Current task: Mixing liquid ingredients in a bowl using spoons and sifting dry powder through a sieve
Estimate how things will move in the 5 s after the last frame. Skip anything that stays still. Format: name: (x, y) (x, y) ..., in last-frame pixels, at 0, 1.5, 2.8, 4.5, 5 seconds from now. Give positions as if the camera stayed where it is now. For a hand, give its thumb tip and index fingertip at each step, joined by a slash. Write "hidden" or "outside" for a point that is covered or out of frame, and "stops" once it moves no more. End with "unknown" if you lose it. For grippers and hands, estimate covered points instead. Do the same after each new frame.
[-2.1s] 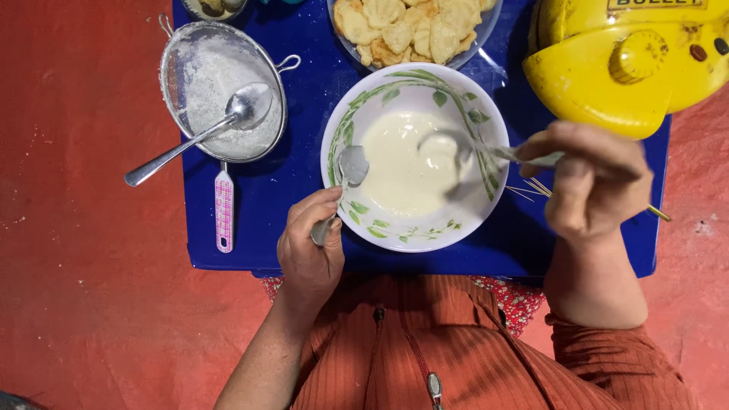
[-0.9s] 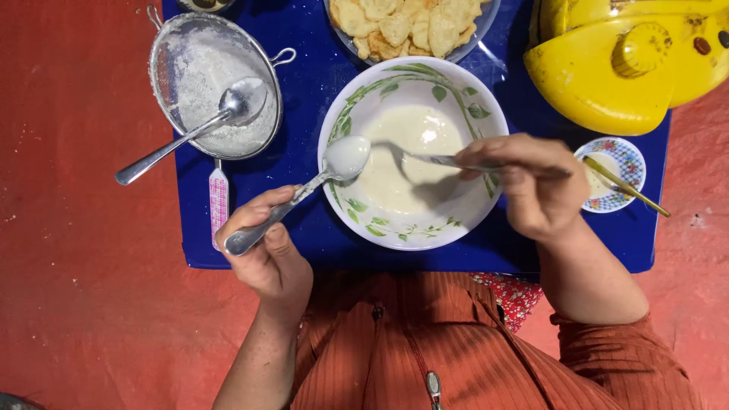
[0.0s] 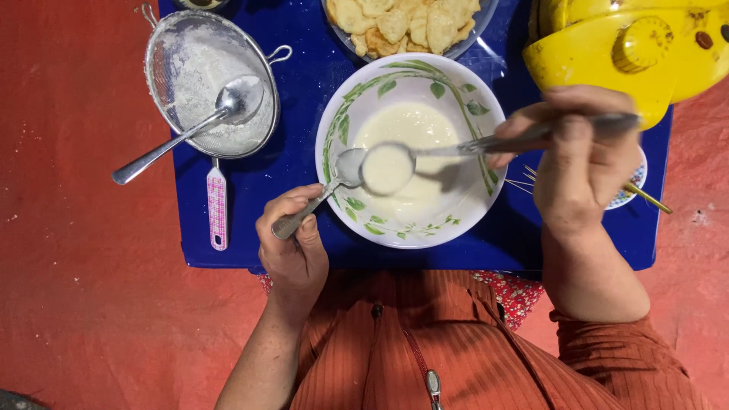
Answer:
metal ladle: (478, 146) (488, 154) (486, 121) (483, 119) (480, 119)
batter-coated metal spoon: (325, 195) (340, 192) (345, 194) (372, 179) (372, 179)
left hand: (305, 219)/(299, 206) (323, 217)/(317, 206) (302, 198)/(293, 180) unknown
right hand: (570, 121)/(555, 102) (559, 107)/(543, 92) (572, 107)/(553, 79) (535, 88)/(518, 60) (531, 91)/(516, 62)

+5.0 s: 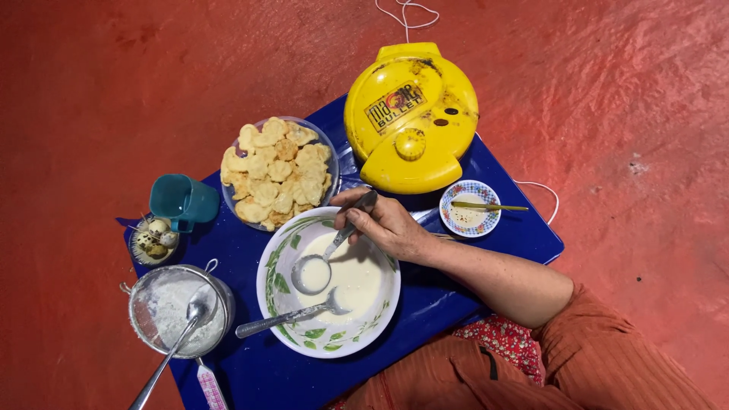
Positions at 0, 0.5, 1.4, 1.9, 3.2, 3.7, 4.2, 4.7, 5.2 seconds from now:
metal ladle: (336, 241) (332, 247) (385, 282) (336, 279) (364, 284) (348, 273) (339, 271) (381, 277) (337, 267)
batter-coated metal spoon: (294, 315) (294, 315) (286, 326) (311, 346) (267, 360) (288, 358) (281, 353) (281, 352) (273, 363)
right hand: (352, 211)/(335, 201) (351, 215)/(333, 206) (435, 289)/(421, 262) (385, 289)/(365, 274) (416, 272)/(402, 261) (396, 283)/(378, 271) (385, 283)/(368, 274) (433, 282)/(415, 268) (389, 273)/(375, 264)

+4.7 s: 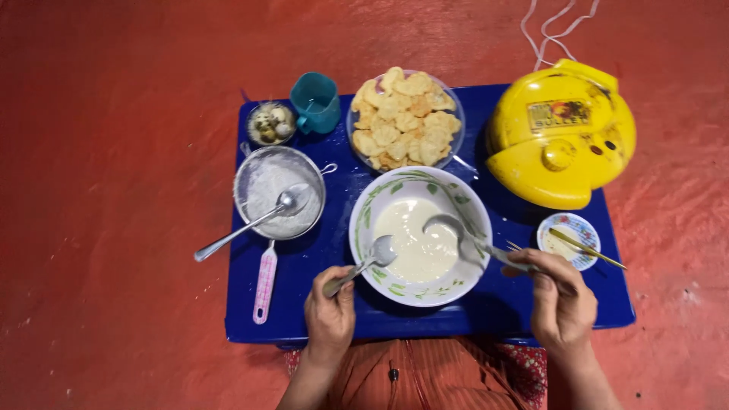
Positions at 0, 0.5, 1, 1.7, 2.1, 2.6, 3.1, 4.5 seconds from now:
metal ladle: (487, 248) (451, 220) (438, 218) (443, 231) (491, 242) (459, 226) (471, 254) (473, 251)
batter-coated metal spoon: (361, 266) (358, 271) (362, 257) (345, 266) (372, 261) (340, 257) (337, 256) (360, 247)
left hand: (346, 285)/(343, 272) (345, 287)/(344, 278) (356, 279)/(355, 266) (323, 296)/(323, 283) (353, 279)/(354, 267) (313, 289)/(314, 281) (316, 286)/(317, 278) (348, 272)/(345, 258)
right hand: (541, 274)/(529, 255) (502, 247)/(491, 233) (477, 254)/(458, 242) (506, 225)/(492, 218) (581, 286)/(570, 265) (499, 256)/(488, 249) (540, 242)/(527, 234) (533, 236)/(523, 227)

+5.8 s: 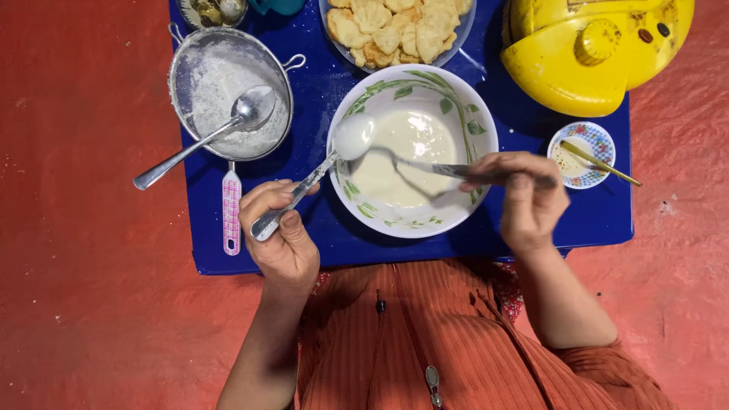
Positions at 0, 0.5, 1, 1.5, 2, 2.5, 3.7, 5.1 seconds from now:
metal ladle: (450, 170) (511, 166) (469, 152) (490, 180) (499, 131) (501, 144) (488, 152) (513, 151)
batter-coated metal spoon: (317, 174) (373, 200) (350, 186) (354, 171) (350, 190) (356, 178) (367, 181) (372, 183)
left hand: (291, 213)/(289, 201) (358, 220)/(356, 206) (327, 220)/(326, 205) (337, 200)/(334, 184) (325, 220)/(325, 205) (323, 210)/(325, 196) (336, 207)/(339, 192) (346, 205)/(349, 189)
right hand: (522, 177)/(503, 165) (625, 184)/(615, 171) (529, 199)/(508, 193) (571, 164)/(561, 151) (598, 137)/(594, 126) (589, 206)/(580, 192) (569, 218)/(562, 212) (632, 230)/(629, 213)

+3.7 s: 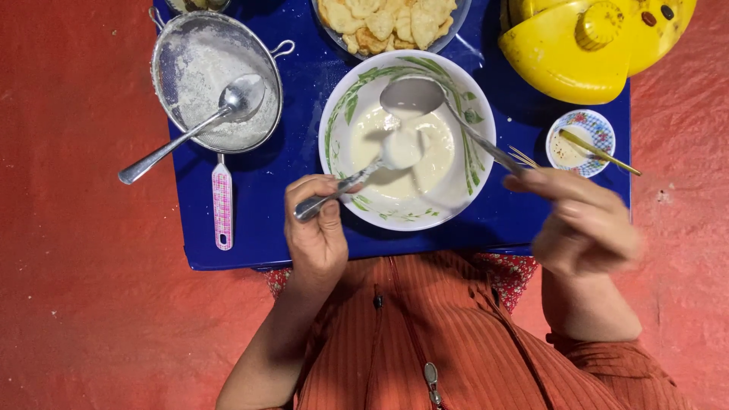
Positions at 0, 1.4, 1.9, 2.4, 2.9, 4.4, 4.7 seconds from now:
metal ladle: (484, 145) (511, 144) (437, 147) (513, 150) (486, 133) (513, 152) (461, 131)
batter-coated metal spoon: (360, 177) (365, 178) (307, 164) (356, 181) (356, 174) (363, 178) (314, 177)
left hand: (328, 203)/(332, 187) (338, 201)/(341, 184) (281, 204)/(276, 192) (337, 207)/(335, 195) (322, 204)/(323, 190) (333, 207)/(334, 193) (290, 220)/(284, 206)
right hand: (568, 213)/(560, 207) (633, 226)/(630, 208) (509, 166)/(489, 154) (627, 152)/(614, 140) (579, 199)/(567, 186) (630, 239)/(595, 202) (509, 173)/(497, 160)

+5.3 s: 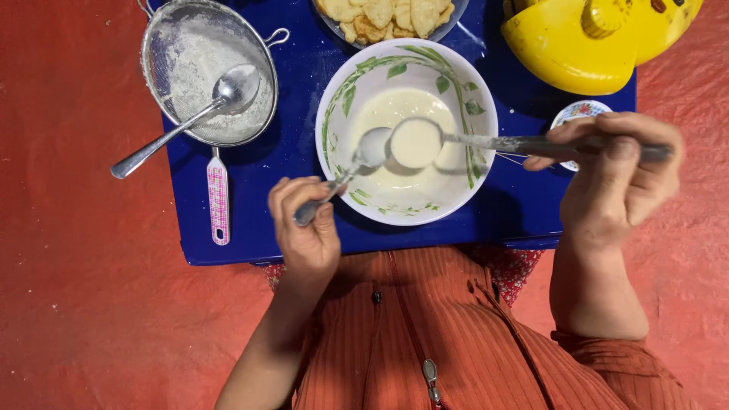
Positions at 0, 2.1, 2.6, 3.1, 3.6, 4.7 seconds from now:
metal ladle: (510, 143) (510, 131) (457, 159) (524, 142) (465, 129) (442, 141)
batter-coated metal spoon: (345, 178) (342, 167) (302, 160) (361, 177) (326, 168) (329, 195)
left hand: (323, 208)/(321, 192) (306, 199)/(307, 186) (272, 197)/(273, 188) (331, 202)/(335, 190) (302, 200)/(300, 189) (321, 227)/(316, 217)
right hand: (622, 138)/(610, 124) (607, 192)/(594, 172) (544, 152)/(523, 141) (669, 170)/(653, 145) (524, 177)/(500, 168) (479, 186)/(480, 173)

